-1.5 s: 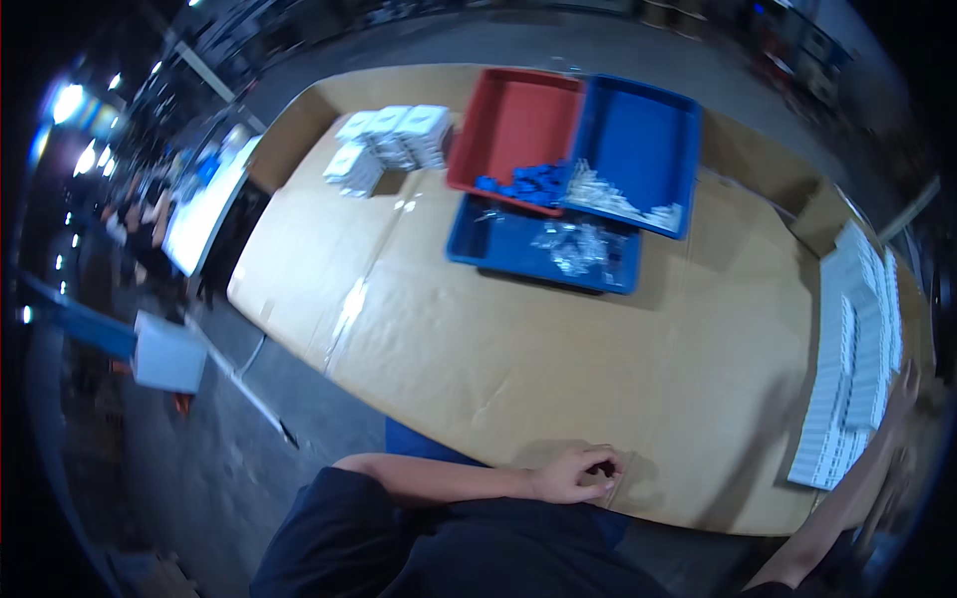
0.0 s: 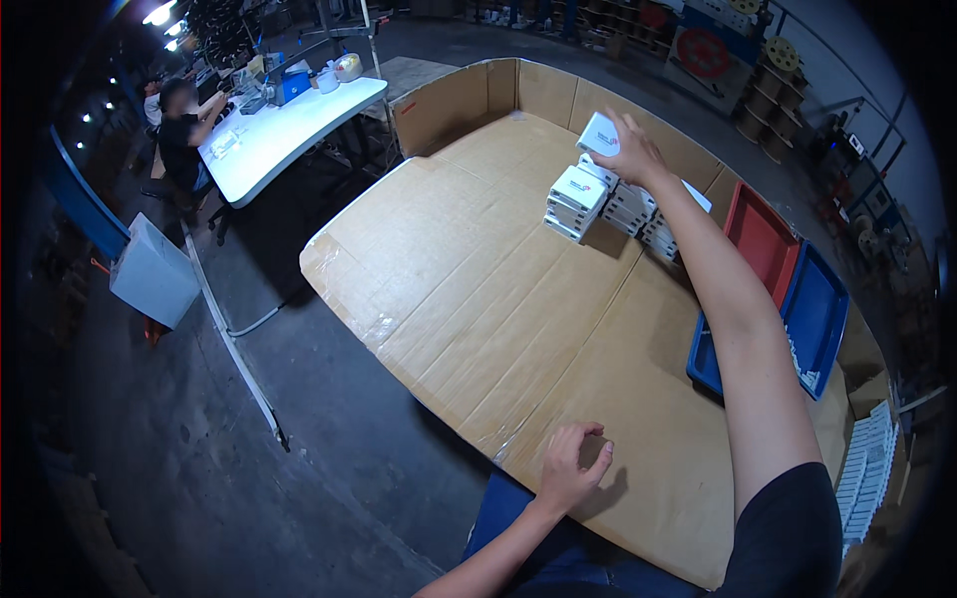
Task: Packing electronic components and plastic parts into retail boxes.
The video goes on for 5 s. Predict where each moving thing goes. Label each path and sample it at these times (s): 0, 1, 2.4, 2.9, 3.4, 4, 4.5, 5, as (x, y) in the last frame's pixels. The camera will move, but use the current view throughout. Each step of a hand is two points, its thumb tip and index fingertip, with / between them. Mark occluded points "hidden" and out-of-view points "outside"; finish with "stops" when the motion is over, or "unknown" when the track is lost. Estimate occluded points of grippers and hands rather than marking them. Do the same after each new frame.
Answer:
white plastic terminal box base: (597, 144) (561, 292) (540, 252) (532, 258) (529, 263) (523, 292) (504, 310) (508, 314)
white square plastic lid: (603, 133) (576, 295) (555, 255) (546, 263) (543, 267) (533, 286) (515, 305) (521, 308)
left hand: (607, 446)/(596, 430) (552, 275)/(587, 285) (535, 244)/(539, 218) (527, 270)/(529, 224) (529, 283)/(520, 228) (547, 320)/(512, 251) (501, 342)/(491, 273) (502, 347)/(495, 278)
right hand: (592, 156)/(607, 109) (586, 329)/(612, 255) (571, 295)/(574, 226) (550, 310)/(553, 262) (558, 313)/(551, 266) (532, 303)/(528, 274) (512, 327)/(508, 298) (523, 328)/(513, 300)

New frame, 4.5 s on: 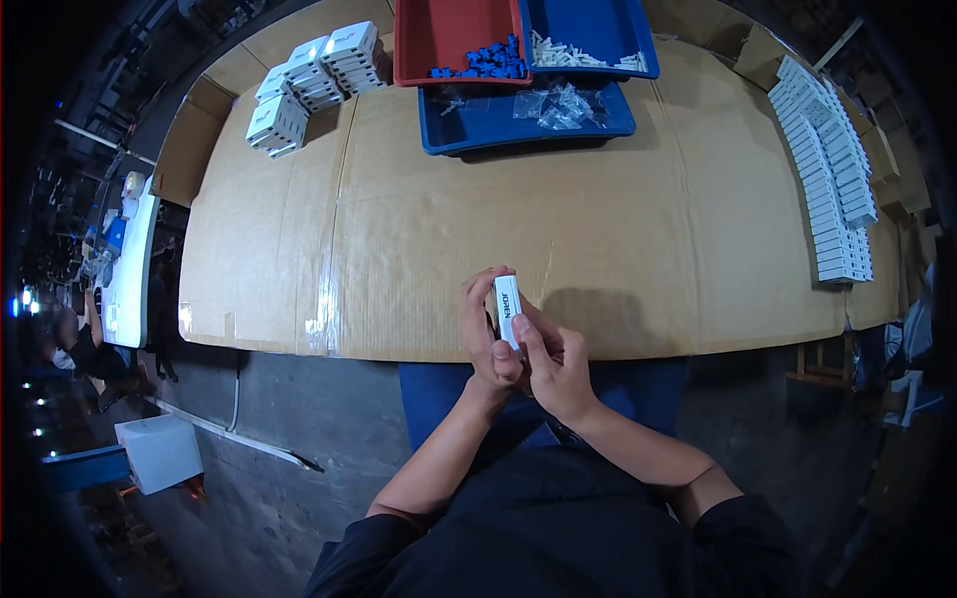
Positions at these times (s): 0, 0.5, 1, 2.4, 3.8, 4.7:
white plastic terminal box base: (507, 308) (511, 312) (505, 300) (540, 320) (511, 292) (519, 293)
white square plastic lid: (517, 303) (524, 306) (518, 297) (556, 323) (526, 292) (533, 292)
left hand: (504, 339)/(494, 271) (505, 345)/(498, 276) (515, 346)/(484, 258) (520, 304)/(563, 298) (505, 282)/(539, 294) (505, 293)/(508, 252)
right hand: (515, 326)/(510, 297) (526, 326)/(516, 298) (530, 321)/(518, 288) (572, 365)/(549, 285) (548, 318)/(543, 284) (536, 320)/(541, 276)

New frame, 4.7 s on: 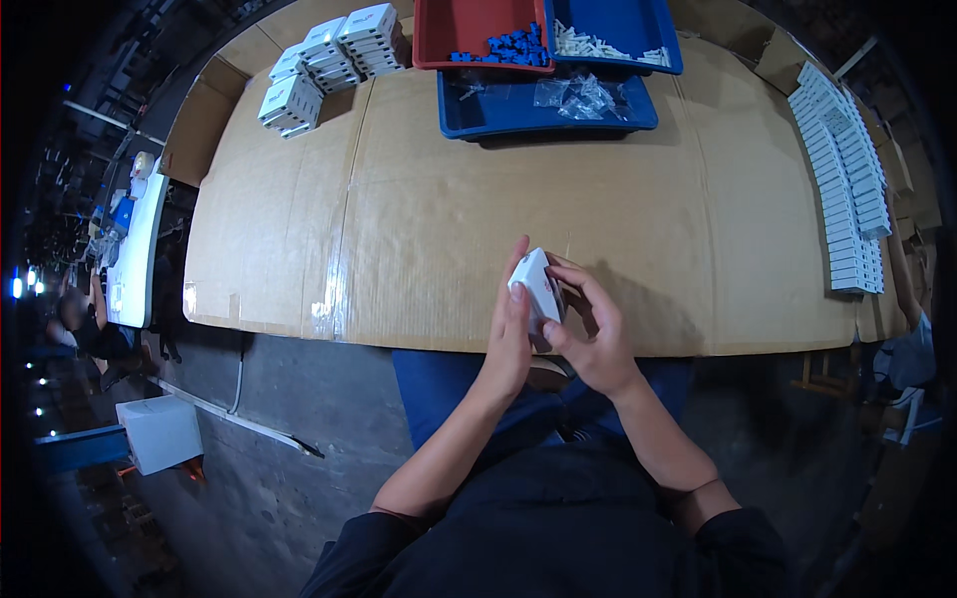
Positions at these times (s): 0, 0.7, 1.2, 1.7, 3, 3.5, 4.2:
white plastic terminal box base: (529, 287) (517, 291) (527, 292) (530, 319) (551, 321) (549, 282) (504, 291)
white square plastic lid: (544, 287) (534, 293) (539, 286) (544, 312) (565, 327) (564, 279) (522, 293)
left hand: (516, 287)/(520, 243) (503, 312)/(517, 246) (552, 334)/(506, 246) (539, 353)/(514, 274) (538, 297)/(587, 304) (558, 306)/(551, 271) (490, 279)/(537, 275)
right hand: (546, 316)/(553, 270) (544, 336)/(546, 281) (534, 301)/(527, 273) (554, 320)/(527, 334) (545, 384)/(557, 285) (598, 307)/(566, 250) (540, 323)/(539, 285)

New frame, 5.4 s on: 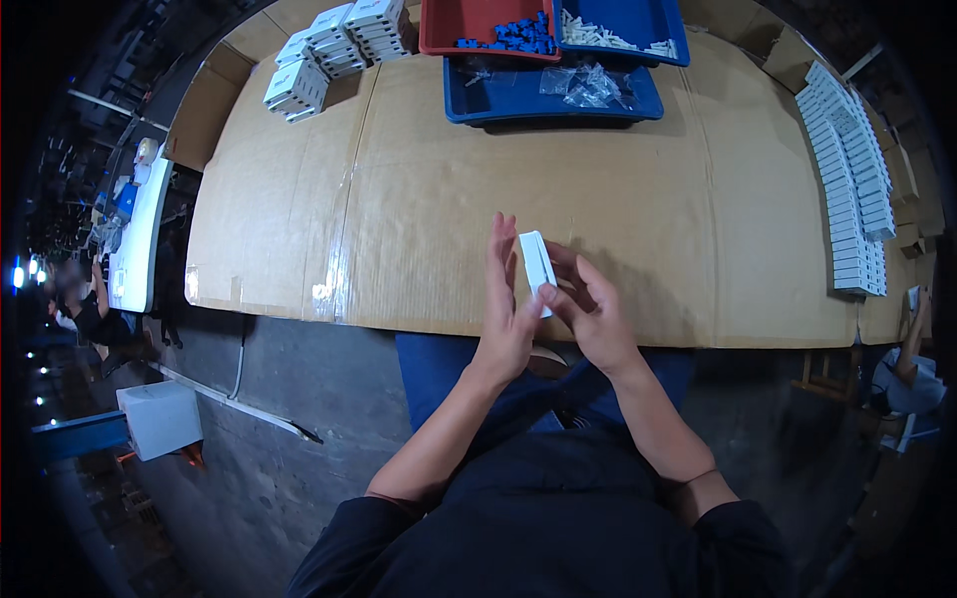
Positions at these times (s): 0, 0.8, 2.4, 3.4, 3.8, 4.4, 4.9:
white plastic terminal box base: (534, 269) (522, 272) (510, 284) (518, 286) (511, 279) (517, 215) (515, 216)
white square plastic lid: (546, 265) (542, 272) (524, 285) (607, 237) (597, 299) (592, 213) (594, 215)
left hand: (551, 297)/(499, 220) (527, 300)/(507, 235) (522, 313)/(501, 240) (458, 262)/(511, 241) (503, 312)/(501, 275) (547, 277)/(534, 238) (541, 277)/(526, 235)
right hand: (542, 290)/(540, 251) (564, 317)/(548, 269) (544, 294)/(522, 277) (578, 258)/(599, 216) (581, 342)/(599, 321) (583, 224)/(586, 209) (583, 108)/(593, 101)

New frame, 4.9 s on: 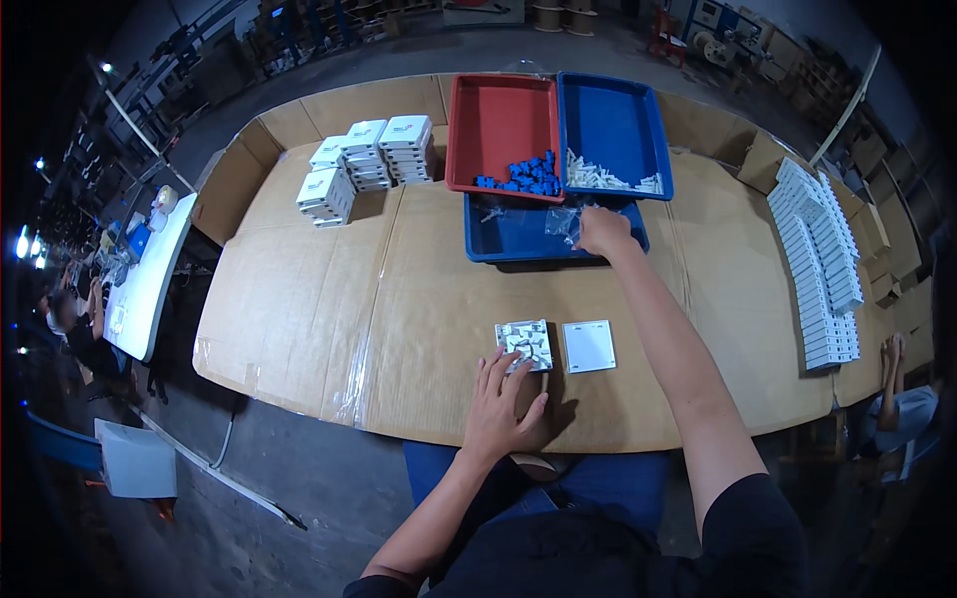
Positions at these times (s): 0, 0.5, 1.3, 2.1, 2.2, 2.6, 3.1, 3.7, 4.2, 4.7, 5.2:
small clear plastic bag: (573, 233) (570, 310) (566, 401) (562, 421) (561, 422) (545, 408) (539, 402) (534, 401) (557, 389) (560, 412) (553, 408)
small metal screw: hidden hidden hidden hidden hidden hidden hidden (606, 173) (585, 321) hidden hidden
left hand: (542, 398)/(530, 363) (538, 361)/(531, 336) (549, 406)/(553, 396) (569, 433)/(565, 405) (569, 429)/(570, 414) (539, 388)/(569, 402) (525, 380)/(562, 398) (521, 377)/(557, 392) (539, 365)/(580, 377) (553, 386)/(573, 395) (552, 401)/(576, 393)
right hand: (580, 242)/(588, 235) (582, 310)/(574, 307) (580, 415)/(582, 408) (571, 430)/(563, 420) (571, 433)/(559, 428) (614, 287)/(606, 283) (622, 180)/(617, 178) (612, 172)/(616, 170) (592, 311)/(590, 303) (570, 396)/(565, 399) (556, 405)/(545, 399)

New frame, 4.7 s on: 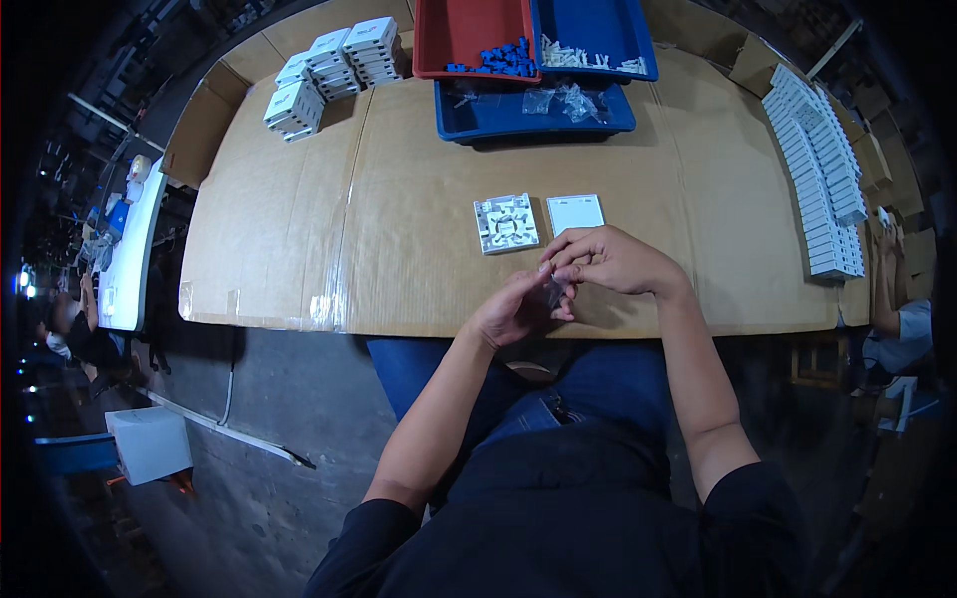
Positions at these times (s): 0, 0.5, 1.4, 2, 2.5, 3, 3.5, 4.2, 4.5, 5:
small clear plastic bag: (552, 292) (544, 288) (553, 273) (551, 269) (560, 276) (551, 283) (557, 275) stops
white plastic wall anchor: hidden hidden (599, 62) (604, 135) (558, 255) hidden hidden hidden hidden hidden
right hand: (560, 270)/(556, 274) (546, 281)/(535, 279) (600, 62)/(605, 60) (608, 134)/(604, 128) (572, 261)/(565, 251) (556, 270)/(546, 282) (573, 197)/(569, 207) (593, 56)/(594, 57) (597, 49)/(600, 49) (595, 179)/(590, 172)

